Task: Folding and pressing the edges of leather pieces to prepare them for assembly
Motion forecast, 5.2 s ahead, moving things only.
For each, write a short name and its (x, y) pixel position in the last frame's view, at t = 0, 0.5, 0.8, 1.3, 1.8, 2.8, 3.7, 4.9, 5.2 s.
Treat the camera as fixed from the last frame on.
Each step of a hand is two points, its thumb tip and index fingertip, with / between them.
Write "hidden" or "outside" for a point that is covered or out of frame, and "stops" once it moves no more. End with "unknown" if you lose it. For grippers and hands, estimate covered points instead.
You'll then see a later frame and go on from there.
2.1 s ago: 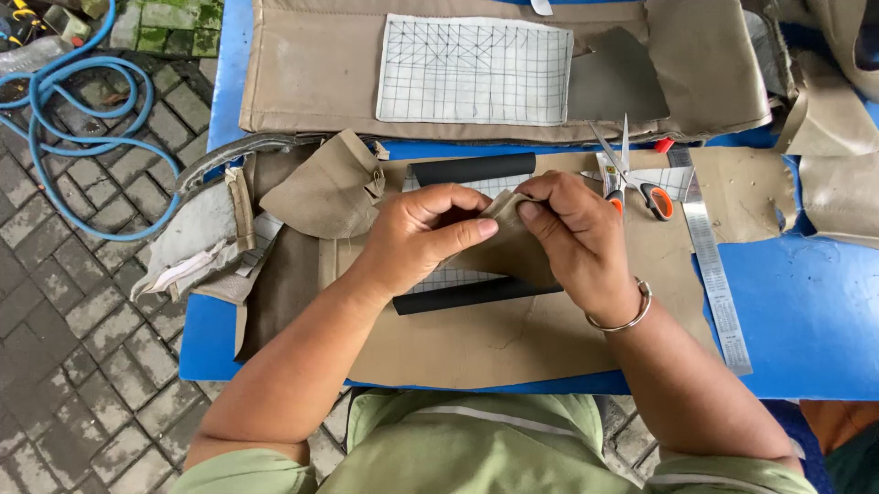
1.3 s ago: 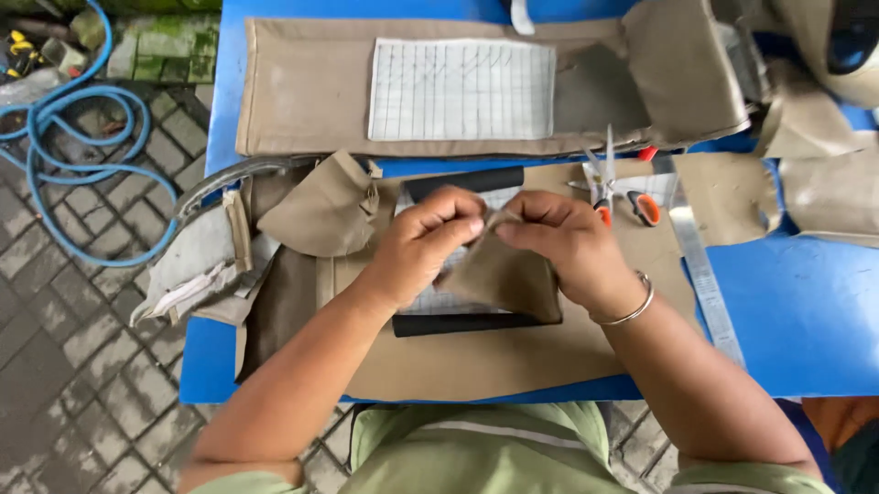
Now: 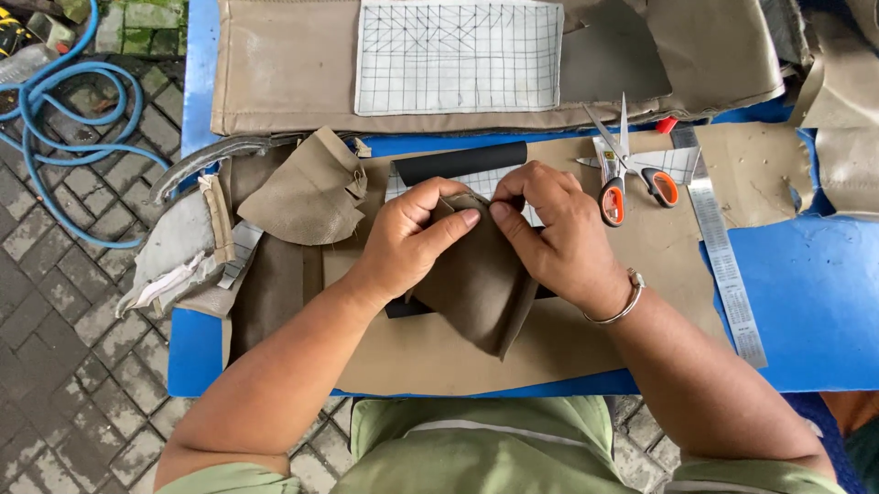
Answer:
left hand: (478, 211)/(478, 201) (480, 211)/(482, 208) (478, 218)/(483, 212) (487, 223)/(477, 226) (477, 208)/(478, 202) (478, 211)/(475, 209) stops
right hand: (495, 204)/(500, 204) (503, 207)/(497, 205) (501, 209)/(488, 212) (493, 218)/(480, 218) (489, 204)/(486, 176) (499, 208)/(500, 164) (507, 207)/(492, 205) stops

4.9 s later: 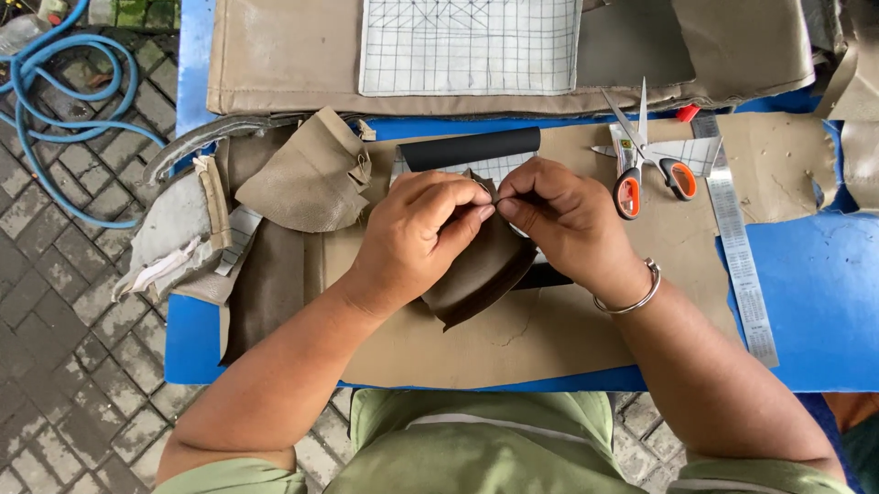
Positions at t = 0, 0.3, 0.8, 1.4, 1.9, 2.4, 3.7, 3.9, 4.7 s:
brown leather piece: (481, 257) (479, 256) (481, 260) (492, 243) (487, 256) (483, 264) (489, 242) (489, 223) (517, 187)
left hand: (484, 204)/(482, 200) (483, 203)/(484, 200) (486, 204)/(485, 198) (467, 210)/(464, 212) (483, 204)/(483, 201) (482, 207)/(480, 203) (483, 210)/(481, 195) (493, 235)/(482, 196) (500, 231)/(493, 200)
right hand: (501, 202)/(504, 200) (500, 198)/(505, 200) (499, 199)/(504, 203) (520, 188)/(516, 184) (505, 194)/(507, 196) (493, 204)/(500, 206) (519, 195)/(508, 192) (509, 216)/(496, 187) (515, 220)/(519, 203)

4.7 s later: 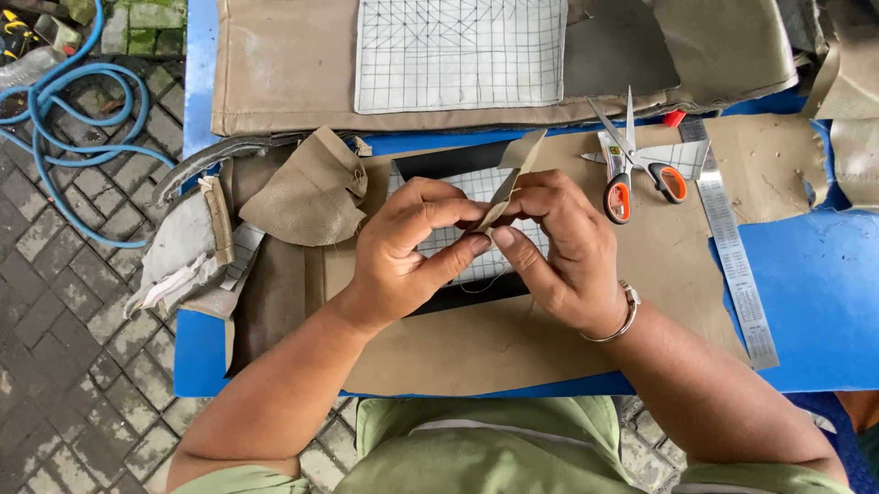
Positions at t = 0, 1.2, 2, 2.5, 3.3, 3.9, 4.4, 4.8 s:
brown leather piece: (503, 196) (498, 198) (486, 194) (479, 196) (476, 198) (479, 201) (485, 199) (490, 201)
left hand: (489, 239)/(480, 209) (476, 224)/(482, 225) (475, 220)/(472, 217) (461, 230)/(460, 231) (463, 231)/(463, 233) (481, 244)/(471, 232) (475, 231)/(472, 227) (484, 242)/(474, 215)
right hand: (503, 228)/(506, 212) (506, 209)/(510, 220) (491, 214)/(496, 221) (480, 227)/(483, 228) (492, 214)/(491, 218) (499, 209)/(501, 219) (495, 214)/(504, 221) (504, 201)/(513, 212)

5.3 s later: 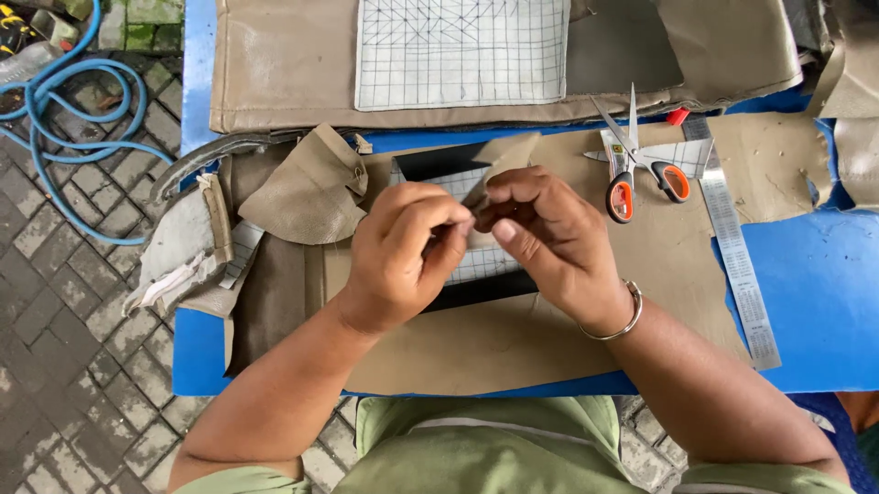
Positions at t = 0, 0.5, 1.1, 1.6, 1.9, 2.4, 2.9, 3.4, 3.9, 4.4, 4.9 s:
brown leather piece: (492, 185) (466, 186) (474, 261) (473, 274) (477, 273) (466, 271) (470, 278) (470, 275) (463, 273) (467, 273) (474, 265)
left hand: (464, 218)/(469, 211) (484, 228)/(486, 204) (493, 234)/(461, 204) (487, 231)/(474, 211) (488, 230)/(479, 224) (474, 218)/(460, 215) (481, 228)/(472, 219) (471, 200)/(477, 189) (465, 200)/(470, 196) (470, 204)/(472, 198) (480, 221)/(478, 202)
right hand: (495, 220)/(495, 207) (496, 218)/(488, 206) (496, 222)/(490, 225) (492, 215)/(496, 206) (502, 204)/(505, 211) (483, 220)/(488, 185) (497, 213)/(502, 180) (502, 218)/(511, 184) (495, 212)/(492, 193) (495, 216)/(488, 220) (497, 209)/(494, 219)

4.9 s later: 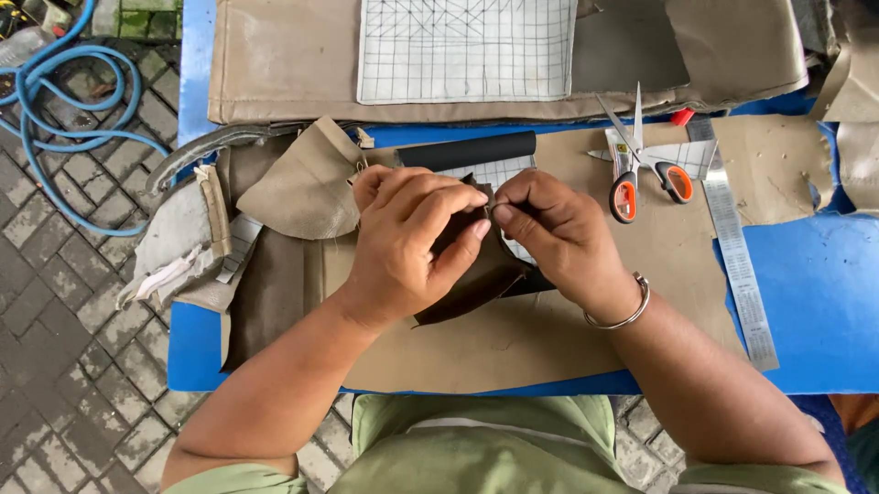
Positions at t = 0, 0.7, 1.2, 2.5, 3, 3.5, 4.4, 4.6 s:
left hand: (484, 220)/(483, 200) (479, 217)/(476, 217) (481, 227)/(481, 202) (481, 220)/(478, 215) (479, 222)/(474, 217) (466, 230)/(461, 230) (470, 227)/(465, 231) (474, 228)/(469, 230)
right hand: (500, 207)/(497, 217) (494, 211)/(496, 218) (497, 210)/(500, 216) (499, 205)/(499, 215) (492, 218)/(492, 220) (485, 227)/(489, 236) (502, 211)/(497, 216) (504, 207)/(499, 215)

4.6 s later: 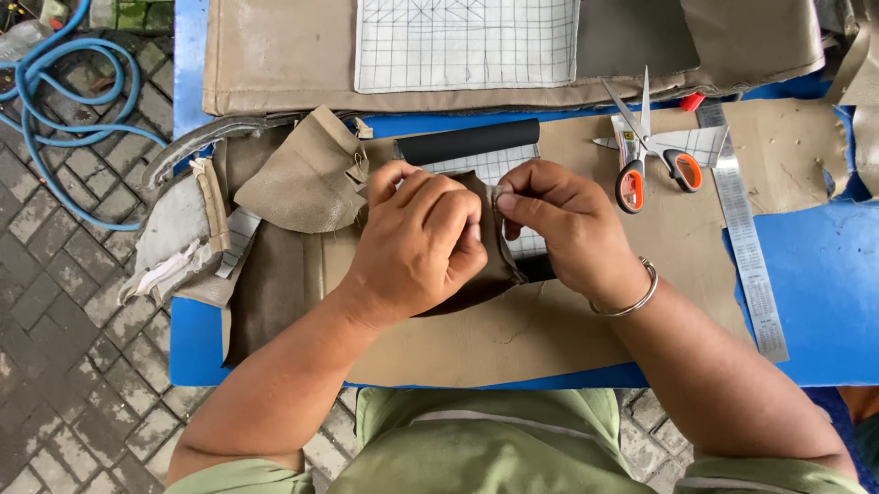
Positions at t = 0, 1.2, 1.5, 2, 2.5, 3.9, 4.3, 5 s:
brown leather piece: (481, 252) (470, 261) (474, 263) (477, 264) (470, 271) (475, 252) stops
right hand: (506, 197)/(501, 205) (509, 195)/(507, 197) (489, 226)/(485, 215) (490, 217)/(495, 213) (491, 223)/(483, 225) (495, 211)/(498, 215) stops

